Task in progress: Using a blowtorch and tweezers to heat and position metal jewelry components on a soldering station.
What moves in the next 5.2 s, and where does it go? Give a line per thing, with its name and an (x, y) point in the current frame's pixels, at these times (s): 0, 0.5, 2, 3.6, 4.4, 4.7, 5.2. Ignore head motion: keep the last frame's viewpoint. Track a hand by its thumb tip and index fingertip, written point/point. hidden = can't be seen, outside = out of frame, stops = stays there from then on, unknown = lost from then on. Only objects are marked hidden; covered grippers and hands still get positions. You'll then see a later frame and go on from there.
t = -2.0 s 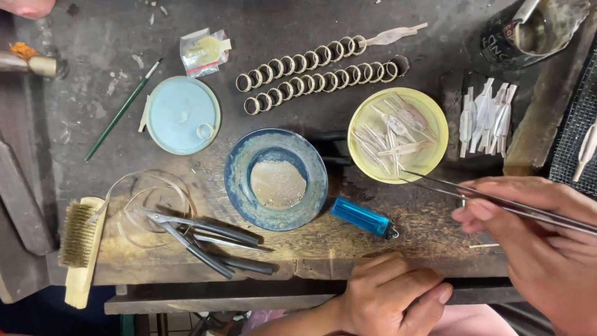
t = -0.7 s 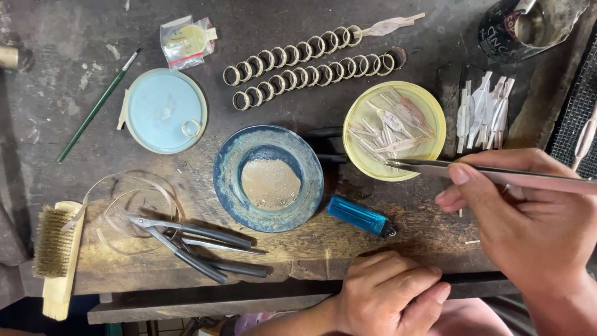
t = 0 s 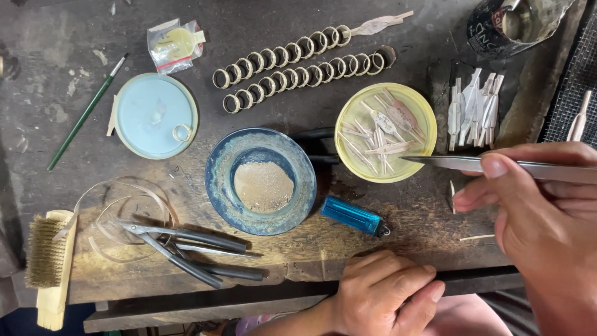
metal tweezers: (508, 168) (519, 163) (559, 195) (542, 223) (456, 149) (450, 142) (475, 127)
leaf-shaped silver ring blank: (384, 123) (384, 123) (420, 163) (596, 135) stops
left hand: (439, 283)/(432, 275) (441, 284)/(434, 274) (450, 284)/(444, 275) (452, 285)/(442, 277) (429, 281)/(421, 271) stops
right hand: (489, 151)/(488, 158) (481, 152)/(493, 147) (544, 180)/(539, 193) (591, 242)/(566, 226) (415, 137)/(424, 130) (405, 128)/(406, 125) (448, 110)/(448, 118)

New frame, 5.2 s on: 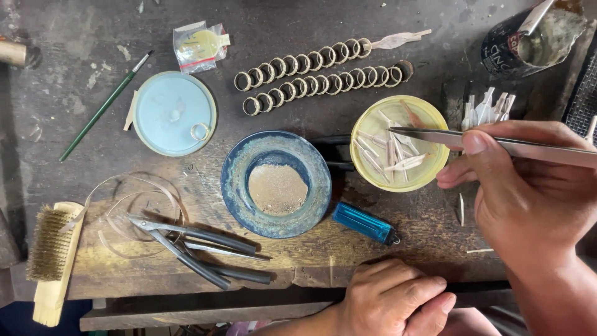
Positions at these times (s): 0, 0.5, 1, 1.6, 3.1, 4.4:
metal tweezers: (499, 146) (536, 146) outside outside outside outside
leaf-shaped silver ring blank: hidden (394, 141) (450, 158) outside outside outside
left hand: (452, 292)/(443, 284) (456, 294)/(447, 284) (464, 297)/(457, 290) (467, 295)/(464, 285) (470, 292)/(471, 285) (472, 295)/(473, 285)
right hand: (473, 127)/(472, 135) (525, 127)/(532, 142) outside outside outside outside

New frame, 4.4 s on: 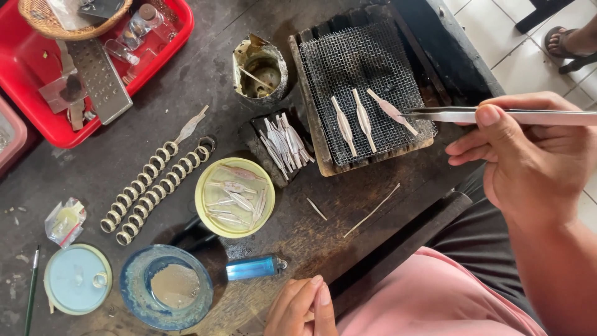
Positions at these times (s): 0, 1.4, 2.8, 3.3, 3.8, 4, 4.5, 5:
metal tweezers: (508, 116) (505, 158) (474, 191) (472, 191) (468, 186) (476, 193) (372, 275) (324, 231)
left hand: (320, 286)/(319, 278) (322, 287)/(320, 278) (321, 290)/(319, 280) (322, 290)/(319, 281) (322, 290)/(319, 281) (322, 289)/(319, 280) (319, 299)/(316, 288) (309, 301)/(307, 291)
right hand: (484, 108)/(487, 110) (477, 140)/(487, 143) (433, 155)/(450, 164) (436, 156)/(448, 166) (428, 154)/(444, 158) (430, 161)/(450, 165) (360, 266)/(352, 261) (333, 231)/(304, 223)

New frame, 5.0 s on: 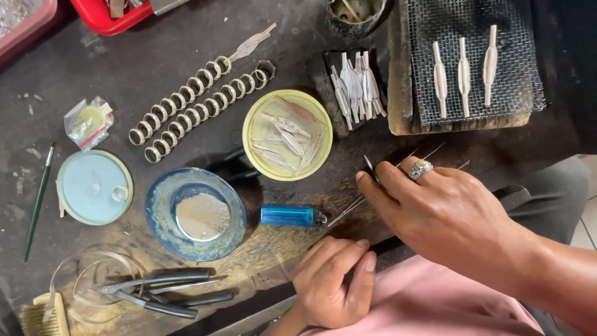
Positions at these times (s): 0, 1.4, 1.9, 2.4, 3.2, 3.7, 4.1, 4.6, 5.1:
metal tweezers: (373, 191) (377, 168) stops
blue lighter: (290, 217) (290, 217) (290, 217) (290, 217) (290, 217) (290, 217) (290, 217) (306, 220) (394, 268)
brass blowtorch with curved neck: hidden hidden hidden hidden hidden (552, 158) (587, 218) outside (594, 231)
right hand: (397, 191)/(366, 176) (402, 330)/(495, 151) outside unknown

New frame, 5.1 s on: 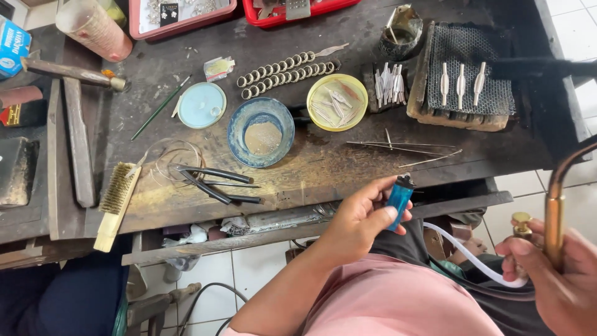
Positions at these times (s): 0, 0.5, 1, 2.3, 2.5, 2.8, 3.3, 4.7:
blue lighter: (399, 202) (460, 149) (481, 139) (503, 163) (509, 170) (526, 196) (517, 186) (501, 137)
brass blowtorch with curved neck: (556, 191) (538, 184) (530, 186) (558, 188) (578, 167) (577, 151) (560, 160) (534, 180)
left hand: (391, 208)/(400, 180) (477, 139)/(484, 136) (477, 101)/(523, 129) (496, 127)/(553, 156) (556, 171)/(557, 162) (572, 209)/(578, 200) (571, 208)/(556, 199) (505, 118)/(553, 126)
right hand: (518, 241)/(518, 228) (516, 237)/(516, 238) (515, 235)/(520, 237) (533, 234)/(537, 236) (543, 226)/(545, 235) (542, 227)/(548, 227) (538, 226)/(563, 242) (517, 227)/(527, 218)

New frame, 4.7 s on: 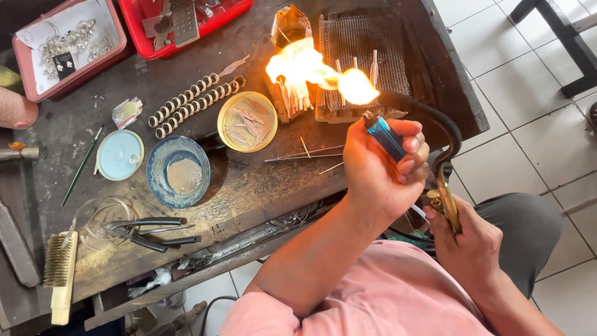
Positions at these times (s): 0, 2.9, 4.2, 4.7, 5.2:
metal tweezers: (308, 155) (315, 152) (237, 156) (246, 154) (243, 146)
blue lighter: (385, 137) hidden hidden (255, 157) (255, 157)
brass blowtorch with curved neck: (442, 161) hidden hidden hidden (507, 82)
left hand: (379, 122)/(414, 127) (280, 156)/(281, 147) (252, 150)/(250, 149) (259, 144)/(258, 148) (255, 134)/(259, 136)

